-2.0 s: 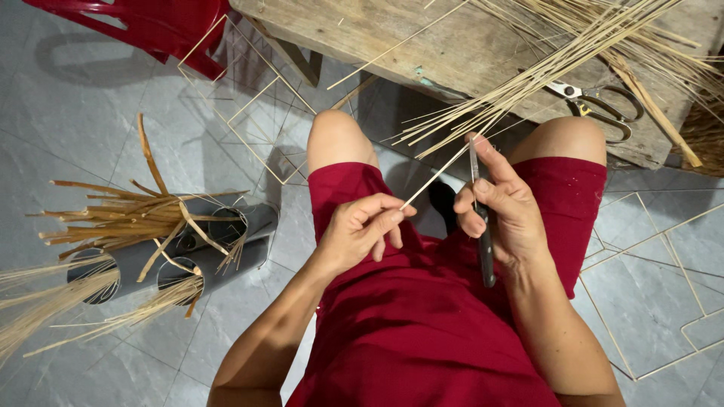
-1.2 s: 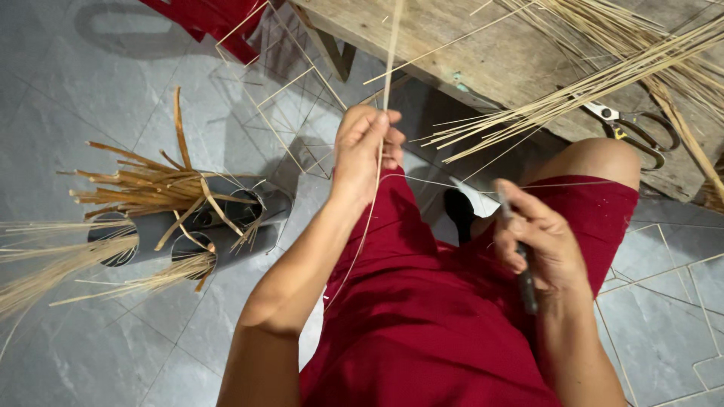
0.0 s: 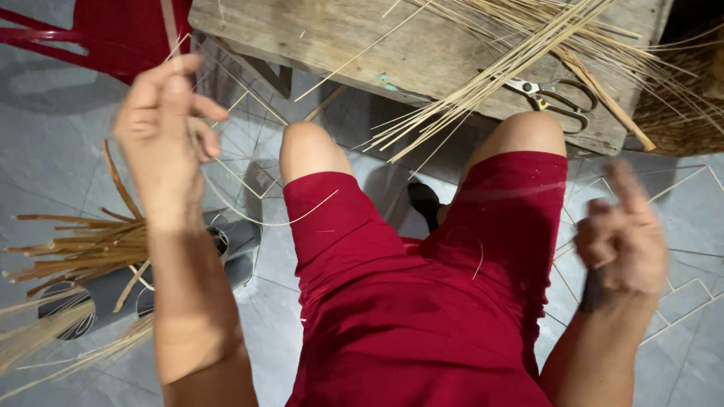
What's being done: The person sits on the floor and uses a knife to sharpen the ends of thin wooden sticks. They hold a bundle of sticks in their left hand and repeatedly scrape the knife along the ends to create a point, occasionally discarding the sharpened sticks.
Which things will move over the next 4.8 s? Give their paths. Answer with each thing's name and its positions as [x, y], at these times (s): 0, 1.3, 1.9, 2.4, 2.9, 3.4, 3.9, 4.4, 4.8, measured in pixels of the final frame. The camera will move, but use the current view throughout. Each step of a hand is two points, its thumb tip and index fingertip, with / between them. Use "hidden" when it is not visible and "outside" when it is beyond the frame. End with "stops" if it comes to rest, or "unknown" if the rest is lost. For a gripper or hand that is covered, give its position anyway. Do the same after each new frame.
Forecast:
black-handled knife: [593, 283] [483, 256] [513, 233] [539, 222] [500, 238] [451, 256] [473, 245] [508, 229] [529, 223]
thin bamboo stick: [187, 113] [503, 184] [431, 213] [351, 231] [320, 183] [437, 189] [418, 211] [366, 235] [327, 249]
left hand: [175, 76]/[191, 65] [418, 231]/[427, 230] [362, 241]/[374, 243] [307, 244]/[321, 243] [274, 223]/[289, 220] [389, 224]/[396, 225] [373, 238]/[384, 238] [337, 246]/[351, 247] [306, 255]/[319, 250]
right hand: [596, 224]/[605, 173] [474, 232]/[455, 194] [510, 203]/[495, 174] [538, 189]/[523, 163] [489, 215]/[475, 179] [433, 231]/[414, 198] [460, 218]/[441, 191] [503, 198]/[489, 167] [529, 191]/[522, 163]

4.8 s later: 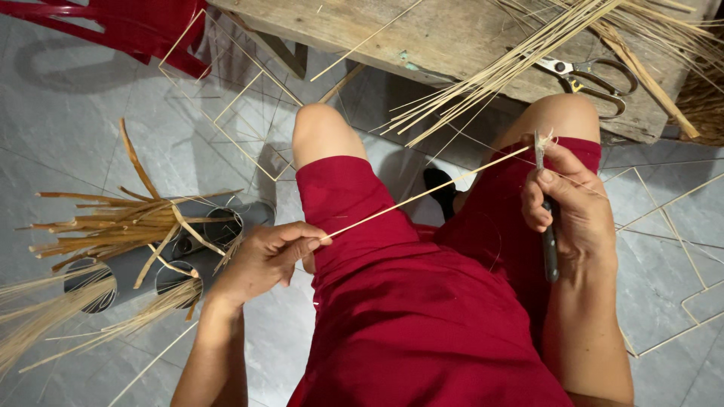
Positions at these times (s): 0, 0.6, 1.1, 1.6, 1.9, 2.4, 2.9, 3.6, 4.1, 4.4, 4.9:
black-handled knife: [545, 209] [473, 236] [465, 246] [487, 238] [507, 222] [444, 184] [483, 142] [454, 160] [486, 144] [497, 141] [521, 128]
thin bamboo stick: [334, 235] [345, 171] [428, 180] [400, 149] [378, 69] [201, 23] [475, 86] [451, 121] [393, 149] [368, 168] [362, 165]
left hand: [312, 242]/[326, 237] [336, 183]/[346, 183] [442, 208]/[436, 179] [409, 154]/[405, 142] [377, 85]/[390, 80] [250, 37]/[250, 11] [422, 127]/[433, 114] [394, 149]/[405, 141] [334, 189]/[345, 183] [315, 203]/[328, 199] [311, 198]/[323, 197]
right hand: [546, 175]/[539, 145] [452, 210]/[446, 176] [436, 222]/[426, 187] [462, 213]/[453, 192] [487, 193]/[468, 181] [432, 172]/[402, 116] [478, 112]/[461, 81] [437, 133]/[421, 112] [474, 116]/[459, 93] [490, 109]/[475, 84] [518, 89]/[506, 64]

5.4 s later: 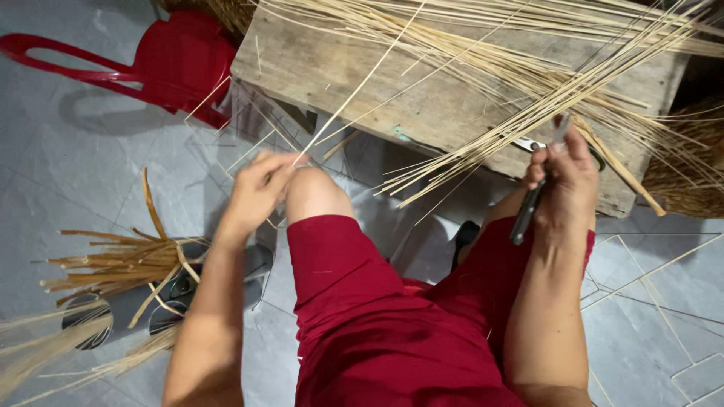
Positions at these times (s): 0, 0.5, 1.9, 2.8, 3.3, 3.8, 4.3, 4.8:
black-handled knife: [539, 183] [517, 175] [537, 170] [508, 190] [461, 216] [527, 189] [536, 193] [453, 220]
thin bamboo stick: [328, 124] [433, 80] [435, 73] stops
thin bamboo stick: hidden hidden [524, 118] [431, 124] [458, 140] [464, 161] [309, 171] [355, 110]
left hand: [291, 169]/[301, 160] [423, 70]/[429, 62] [503, 119]/[501, 117] [412, 146]/[421, 146] [395, 210]/[404, 198] [285, 238]/[292, 234] [287, 210]/[296, 204] [383, 138]/[383, 132]
right hand: [554, 145]/[560, 121] [521, 139]/[514, 127] [567, 131]/[557, 122] [515, 143]/[504, 125] [444, 182]/[434, 153] [550, 140]/[545, 113] [571, 141]/[556, 112] [438, 180]/[427, 174]

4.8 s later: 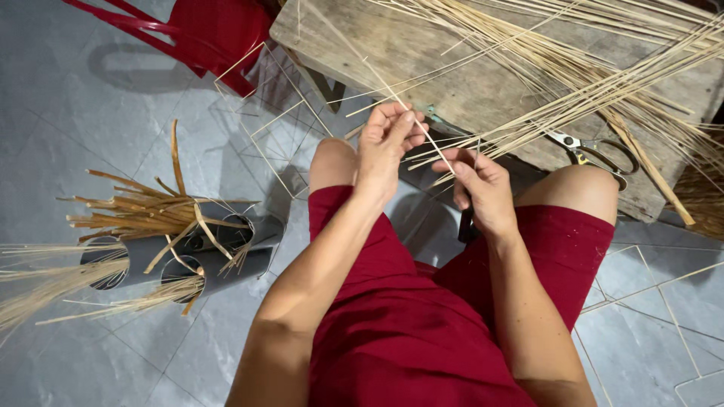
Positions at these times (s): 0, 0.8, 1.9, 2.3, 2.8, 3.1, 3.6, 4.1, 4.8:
black-handled knife: [468, 206] [526, 193] [522, 247] [520, 245] [505, 252] stops
thin bamboo stick: [385, 85] [424, 58] [395, 213] [385, 231] stops
left hand: [409, 116]/[409, 110] [328, 83]/[324, 73] [486, 180]/[501, 162] [483, 193]/[500, 171] stops
right hand: [458, 163]/[448, 157] [515, 152]/[515, 151] [545, 198]/[527, 165] [540, 213]/[538, 166] [526, 217]/[515, 175] [525, 214]/[516, 177] [524, 216]/[516, 179] [524, 216]/[517, 183] [526, 216]/[520, 191]

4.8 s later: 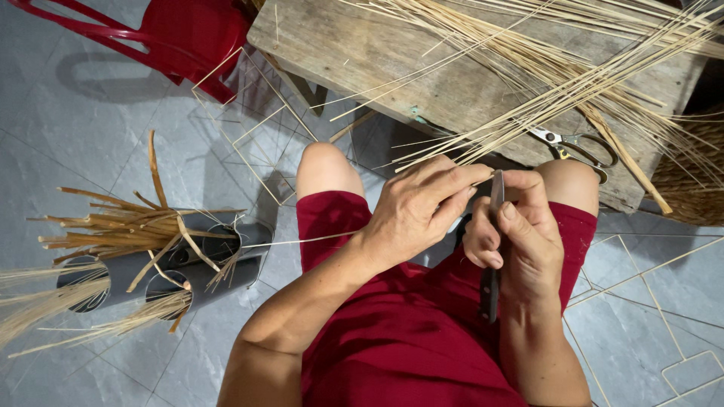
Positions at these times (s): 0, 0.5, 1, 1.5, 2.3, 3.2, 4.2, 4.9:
black-handled knife: [493, 245] [495, 243] [495, 245] [493, 242] [491, 239] [491, 235] [479, 226] [475, 228]
thin bamboo stick: [368, 230] [367, 232] [366, 236] [371, 232] [375, 224] [366, 220] [413, 195] [449, 164]
left hand: [469, 189]/[485, 168] [473, 189]/[486, 169] [473, 189]/[484, 167] [470, 187]/[485, 166] [470, 191]/[487, 167] [477, 178]/[474, 166] [470, 135]/[470, 130] [498, 132]/[492, 125]
right hand: [511, 208]/[504, 183] [513, 205]/[505, 180] [513, 207]/[504, 176] [510, 207]/[504, 175] [513, 195]/[499, 175] [512, 187]/[493, 179] [500, 187]/[488, 141] [478, 170]/[467, 144]

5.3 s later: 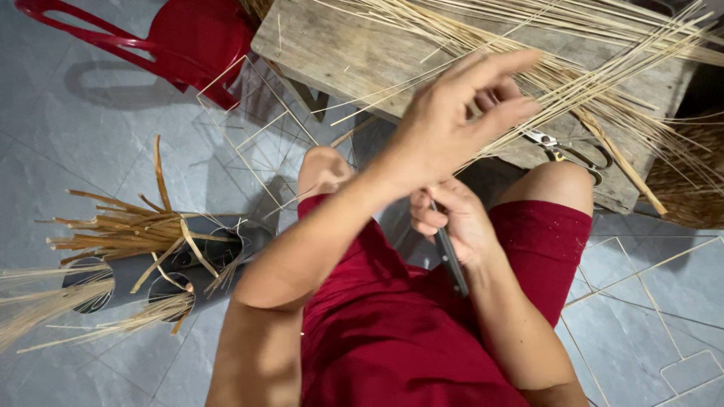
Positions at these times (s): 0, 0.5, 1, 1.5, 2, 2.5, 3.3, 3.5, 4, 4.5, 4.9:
black-handled knife: [441, 235] [449, 226] [450, 216] [479, 196] [429, 226] [442, 210] [492, 146] [494, 142] [496, 138] [493, 138] [481, 179]
thin bamboo stick: [436, 175] [478, 113] [483, 79] [488, 120] [460, 38] [467, 63] [476, 94] [497, 75] [496, 96] [503, 93] [442, 129]
thin split bamboo strip: hidden hidden hidden hidden hidden hidden [458, 107] [453, 103] [447, 68] [424, 80] [424, 80]
left hand: [526, 113]/[530, 70] [499, 109]/[489, 124] [527, 12]/[520, 7] [495, 111]/[501, 113] outside/[487, 6] unknown
right hand: [431, 186]/[423, 180] [441, 173]/[433, 165] [441, 166]/[428, 150] [477, 145]/[470, 132] [413, 183]/[406, 177] [435, 161]/[422, 159] [491, 99]/[487, 105] [498, 94]/[492, 97] [501, 90]/[495, 98] [495, 92]/[490, 102] [493, 116]/[466, 113]

